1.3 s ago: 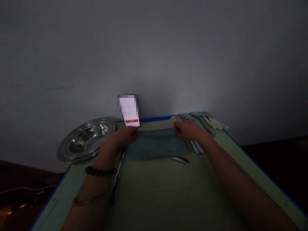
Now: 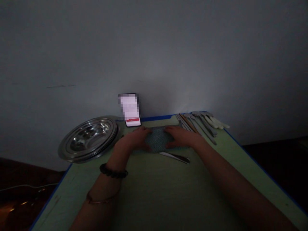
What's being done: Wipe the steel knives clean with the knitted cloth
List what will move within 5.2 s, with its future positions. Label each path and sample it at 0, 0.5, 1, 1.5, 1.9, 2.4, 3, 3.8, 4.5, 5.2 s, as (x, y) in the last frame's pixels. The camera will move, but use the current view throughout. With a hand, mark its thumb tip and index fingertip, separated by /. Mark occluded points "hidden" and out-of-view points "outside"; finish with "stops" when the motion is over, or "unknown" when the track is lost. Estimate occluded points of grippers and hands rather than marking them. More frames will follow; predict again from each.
green knitted cloth: (158, 139) (160, 146) (159, 150) (159, 150) (157, 152) (159, 146) (165, 146) (169, 144) (170, 143) (166, 129)
left hand: (150, 150)/(152, 133) (150, 145)/(151, 134) (145, 142)/(146, 140) (144, 139)/(147, 134) (145, 141)/(145, 141) (144, 136)/(143, 139) (156, 143)/(159, 132) (160, 141)/(161, 132) (160, 142)/(157, 137) (140, 111)/(137, 106)
right hand: (167, 147)/(162, 132) (169, 135)/(168, 127) (172, 137)/(169, 134) (172, 136)/(170, 134) (171, 140)/(170, 139) (174, 133)/(180, 132) (176, 128)/(181, 132) (181, 118)/(183, 123) (182, 112)/(184, 119) (189, 125)/(187, 125)

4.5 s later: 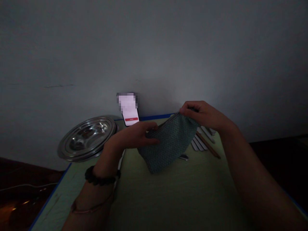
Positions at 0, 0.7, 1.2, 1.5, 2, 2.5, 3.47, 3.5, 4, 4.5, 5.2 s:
green knitted cloth: (168, 142) (164, 128) (178, 114) (161, 113) (158, 118) (169, 109) (152, 127) (152, 128) (174, 129) (169, 115) (160, 137)
left hand: (158, 141)/(156, 136) (139, 110)/(135, 105) (147, 120)/(141, 104) (161, 136)/(152, 95) (147, 121)/(149, 112) (147, 125)/(146, 124) (142, 121)/(142, 121) (142, 123)/(142, 123) (135, 126)/(131, 130) unknown
right hand: (180, 111)/(182, 118) (187, 124)/(185, 124) (185, 95)/(176, 98) (175, 99)/(171, 94) (181, 101)/(177, 91) (189, 98)/(189, 95) (167, 128)/(163, 123) (169, 126)/(166, 123) (190, 116)/(188, 118) (195, 99)/(202, 104) (160, 124)/(160, 123)

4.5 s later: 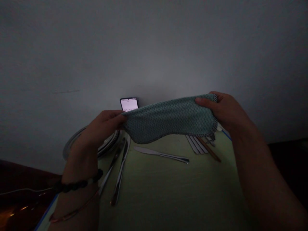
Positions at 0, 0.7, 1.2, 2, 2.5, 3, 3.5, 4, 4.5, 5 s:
green knitted cloth: (169, 119) (161, 139) (158, 141) (173, 141) (179, 134) (170, 129) (167, 143) (181, 148) (173, 153) (174, 129)
steel table knife: (162, 155) (162, 155) (162, 155) (162, 155) (161, 155) (160, 155) (151, 137) (157, 132) (156, 134) (154, 136)
right hand: (194, 103)/(201, 107) (161, 127)/(161, 125) (155, 132)/(155, 127) (171, 130)/(173, 129) (175, 125)/(176, 125) (174, 126)/(173, 125) (167, 141)/(167, 143) (173, 139)/(180, 145) (163, 143)/(173, 147) (174, 131)/(181, 139)

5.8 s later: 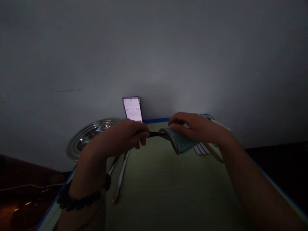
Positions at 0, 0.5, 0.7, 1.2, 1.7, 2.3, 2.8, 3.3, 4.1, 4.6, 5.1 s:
green knitted cloth: (182, 141) (178, 132) (166, 136) (183, 140) (169, 136) (176, 130) (172, 143) (185, 143) (180, 156) (171, 156) (196, 147)
steel table knife: (161, 135) (159, 129) (153, 132) (159, 130) (153, 132) (158, 128) (159, 130) (161, 133) (158, 141) (157, 137) (156, 133)
left hand: (147, 135)/(145, 144) (143, 133)/(140, 142) (145, 133)/(142, 142) (144, 132)/(141, 141) (149, 133)/(147, 141) (147, 131)/(144, 139) (154, 134)/(152, 141) (142, 134)/(140, 137) (149, 142)/(150, 145) (152, 142)/(150, 148) (117, 131)/(113, 140)
right hand: (172, 128)/(169, 127) (175, 131)/(170, 128) (163, 132)/(157, 128) (171, 133)/(173, 131) (167, 130)/(162, 131) (171, 131)/(174, 129) (163, 135)/(170, 139) (177, 137)/(183, 142) (169, 145)/(177, 149) (160, 147)/(168, 149) (187, 136)/(187, 141)

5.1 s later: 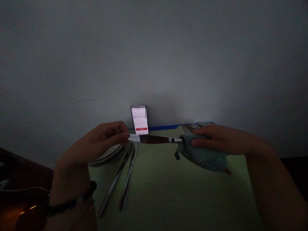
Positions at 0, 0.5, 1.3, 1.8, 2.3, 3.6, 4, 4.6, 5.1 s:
green knitted cloth: (202, 155) (182, 153) (178, 157) (185, 157) (185, 168) (173, 159) (166, 160) (180, 161) (175, 161)
steel table knife: (164, 139) (155, 130) (151, 135) (152, 133) (155, 145) (152, 139) (149, 140) (154, 140) (151, 140)
left hand: (130, 137)/(125, 145) (106, 109)/(113, 112) (116, 111)/(107, 126) (106, 109)/(98, 129) (104, 111)/(104, 139) (110, 108)/(113, 133) (116, 107)/(117, 134) (95, 106)/(100, 129) (108, 108)/(110, 132)
right hand: (192, 143)/(192, 149) (171, 139)/(174, 144) (168, 144)/(172, 150) (174, 145)/(181, 149) (170, 153)/(174, 162) (162, 151)/(170, 153) (155, 151)/(162, 153) (168, 152)/(174, 155) (163, 152)/(170, 154)

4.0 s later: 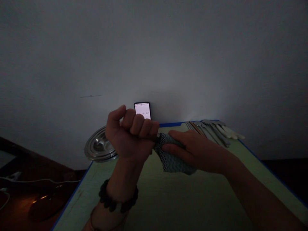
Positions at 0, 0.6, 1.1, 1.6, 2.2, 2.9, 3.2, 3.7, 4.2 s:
green knitted cloth: (174, 158) (188, 159) (183, 159) (188, 160) (186, 164) stops
left hand: (123, 103)/(124, 131) (102, 101)/(107, 125) (115, 103)/(117, 129) (118, 104)/(118, 128) (119, 103)/(119, 128) (123, 106)/(120, 128) stops
right hand: (163, 149)/(169, 151) (176, 150)/(181, 153) (171, 150)/(177, 152) (176, 149)/(184, 154) (172, 148)/(183, 158) (172, 150)/(185, 158) stops

